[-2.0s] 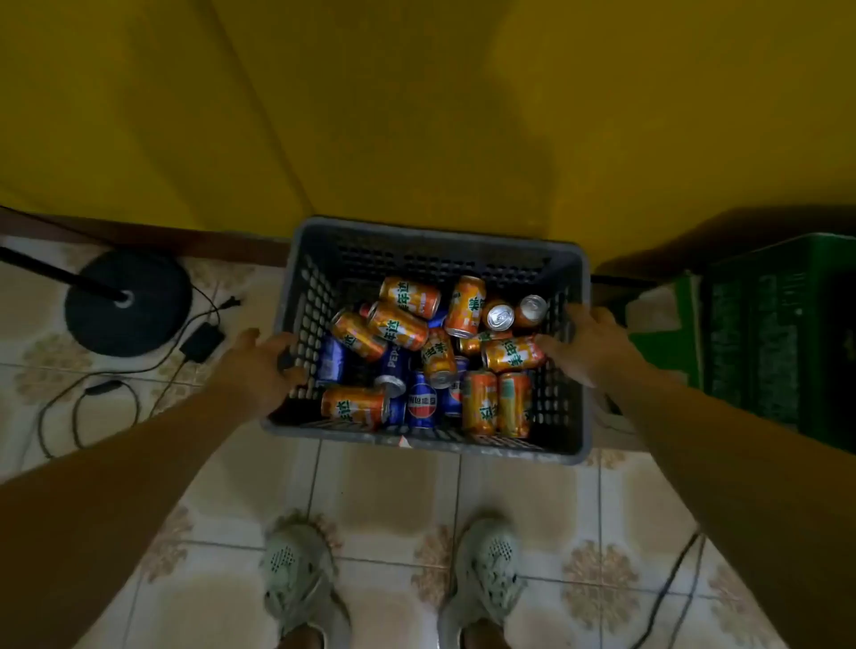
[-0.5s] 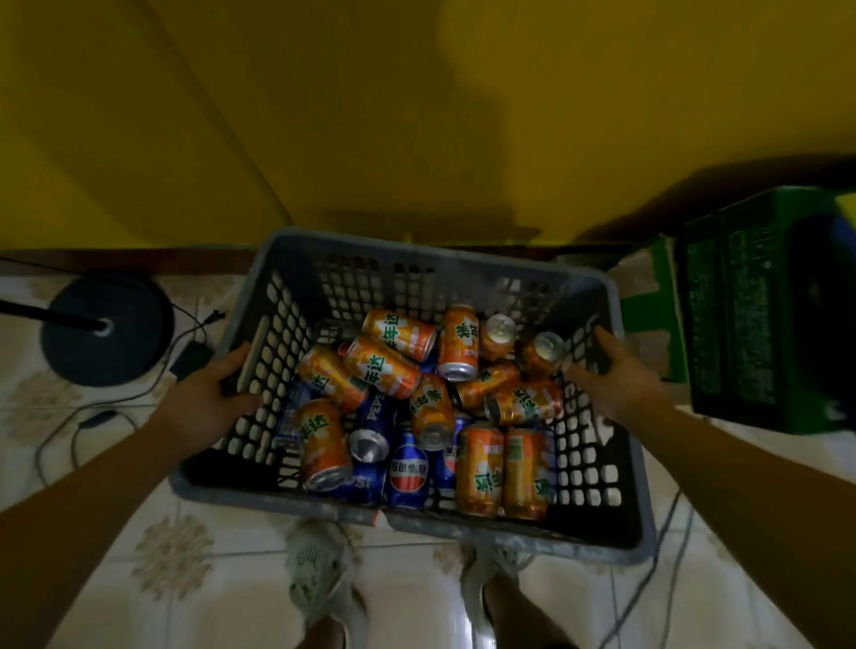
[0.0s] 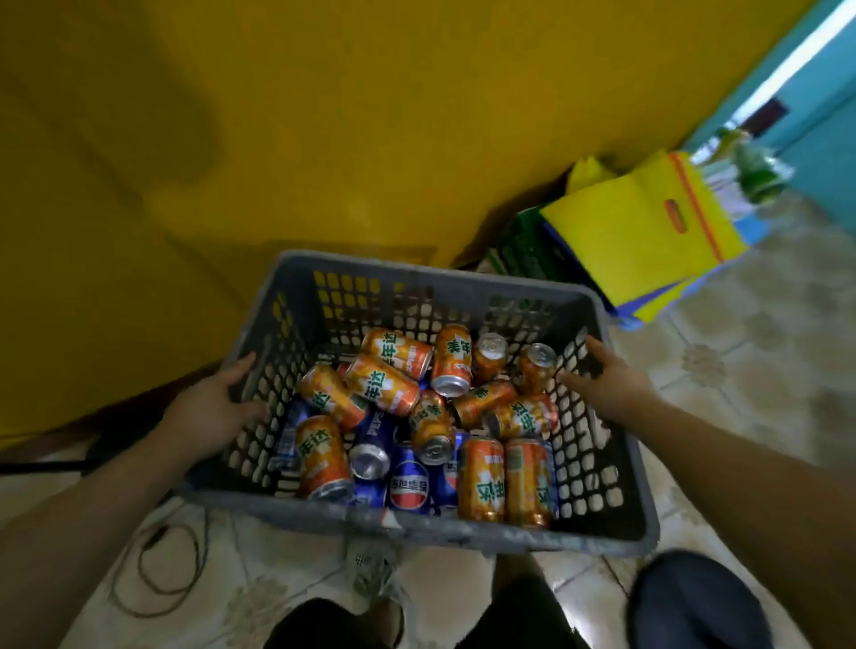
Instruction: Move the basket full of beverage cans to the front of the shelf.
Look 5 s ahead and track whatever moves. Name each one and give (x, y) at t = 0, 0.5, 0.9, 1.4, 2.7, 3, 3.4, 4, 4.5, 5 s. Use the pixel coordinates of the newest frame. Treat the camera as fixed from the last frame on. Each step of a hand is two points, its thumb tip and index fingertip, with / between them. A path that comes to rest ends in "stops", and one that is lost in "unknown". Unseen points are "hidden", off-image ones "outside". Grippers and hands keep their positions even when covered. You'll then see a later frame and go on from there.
gray plastic basket: (425, 404) (684, 401) outside outside outside outside outside outside outside outside
orange soda can: (481, 478) (751, 510) outside outside outside outside outside outside outside outside
orange soda can: (431, 427) (739, 431) outside outside outside outside outside outside outside outside
orange soda can: (527, 482) (849, 560) outside outside outside outside outside outside outside outside
orange soda can: (383, 384) (676, 337) outside outside outside outside outside outside outside outside
left hand: (267, 400)/(253, 350) (562, 262)/(557, 183) outside outside outside outside outside outside outside outside
right hand: (555, 370)/(590, 333) outside outside outside outside outside outside outside outside outside

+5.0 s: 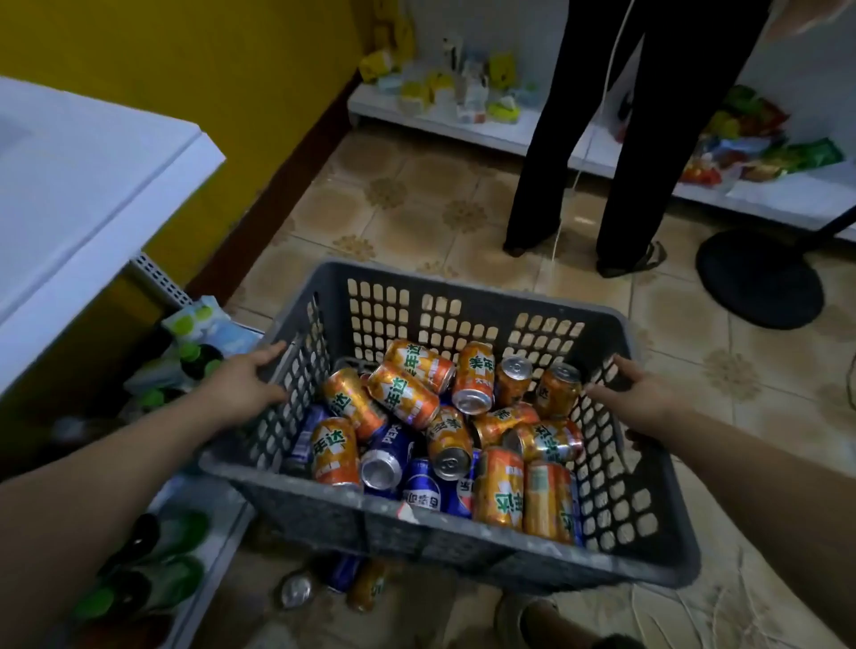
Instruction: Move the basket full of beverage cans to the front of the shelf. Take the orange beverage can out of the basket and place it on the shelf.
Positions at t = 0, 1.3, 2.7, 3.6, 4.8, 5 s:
gray plastic basket: (452, 426) (436, 410) (363, 335) stops
orange soda can: (499, 487) (464, 446) (462, 463) (192, 511) hidden hidden
orange soda can: (449, 443) (440, 420) stops
orange soda can: (547, 500) (489, 453) (494, 476) stops
left hand: (289, 390)/(283, 335) (337, 409)/(330, 372) (449, 475)/(438, 454) (216, 470)/(189, 430) unknown
right hand: (587, 385)/(619, 354) (525, 397)/(553, 379) (451, 446)/(470, 433) (215, 549)/(253, 452) unknown

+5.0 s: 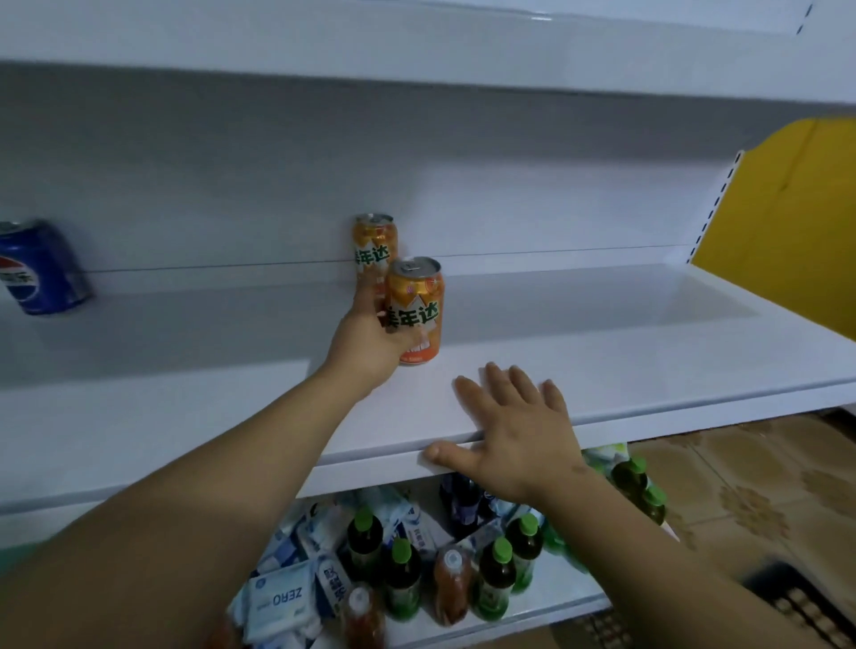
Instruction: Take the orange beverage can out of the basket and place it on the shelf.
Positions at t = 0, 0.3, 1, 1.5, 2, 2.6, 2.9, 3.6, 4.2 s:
orange soda can: (413, 310) (426, 282) (426, 264) (422, 255) stops
left hand: (431, 326)/(386, 264) (436, 292)/(409, 254) (430, 278)/(391, 223) (426, 267)/(394, 221) (425, 265)/(394, 221) (502, 327)/(474, 273) (811, 525)/(769, 420) outside outside
right hand: (429, 444)/(454, 374) (423, 439)/(456, 394) (442, 412)/(458, 360) (452, 412)/(460, 357) (451, 408)/(459, 356) (534, 409)/(557, 375) outside outside outside

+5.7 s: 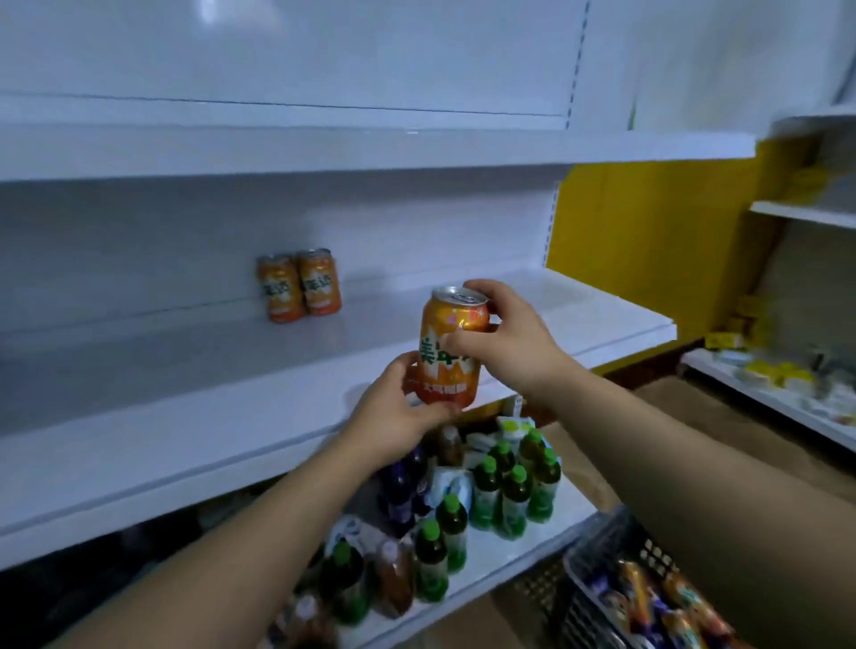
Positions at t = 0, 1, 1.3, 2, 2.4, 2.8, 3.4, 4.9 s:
orange soda can: (452, 345) (319, 320) (338, 302) (351, 281) (348, 277) stops
left hand: (462, 405)/(434, 356) (271, 415)/(241, 385) (328, 392)/(299, 363) (335, 391)/(305, 360) (335, 394)/(306, 363) (336, 392)/(307, 362) (481, 408)/(454, 367) outside
right hand: (440, 336)/(460, 285) (313, 332)/(330, 286) (335, 309)/(358, 271) (342, 304)/(363, 282) (341, 296)/(361, 281) (340, 296)/(364, 283) (501, 340)/(531, 313) outside

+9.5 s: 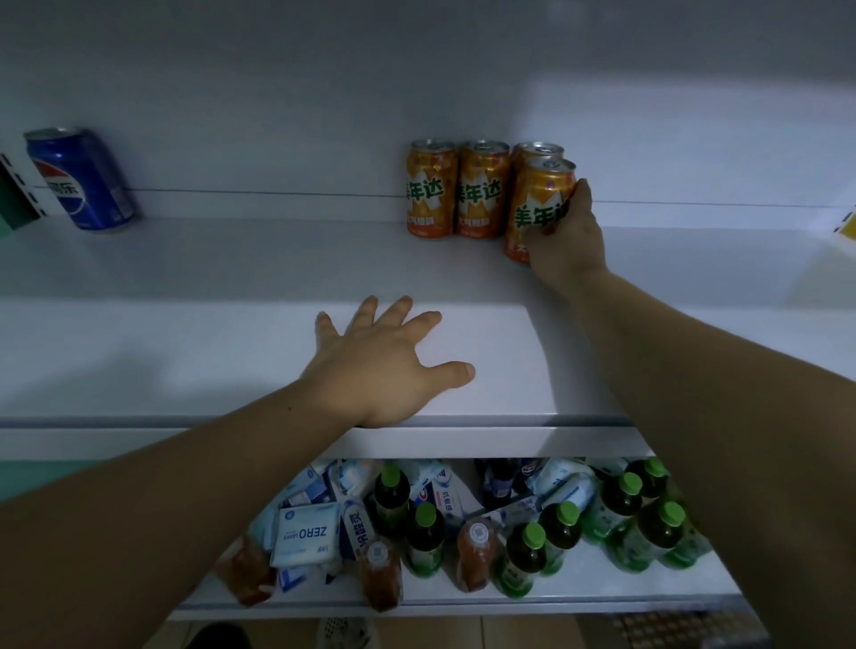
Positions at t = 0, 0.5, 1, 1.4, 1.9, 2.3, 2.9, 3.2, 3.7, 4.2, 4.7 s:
orange soda can: outside outside outside outside outside outside outside outside outside (506, 315) (500, 250)
left hand: (469, 363)/(438, 305) (474, 369)/(442, 311) outside outside outside outside outside outside outside (373, 422)/(355, 354) (411, 366)/(389, 307)
right hand: (529, 224)/(559, 194) (600, 271)/(653, 240) outside unknown

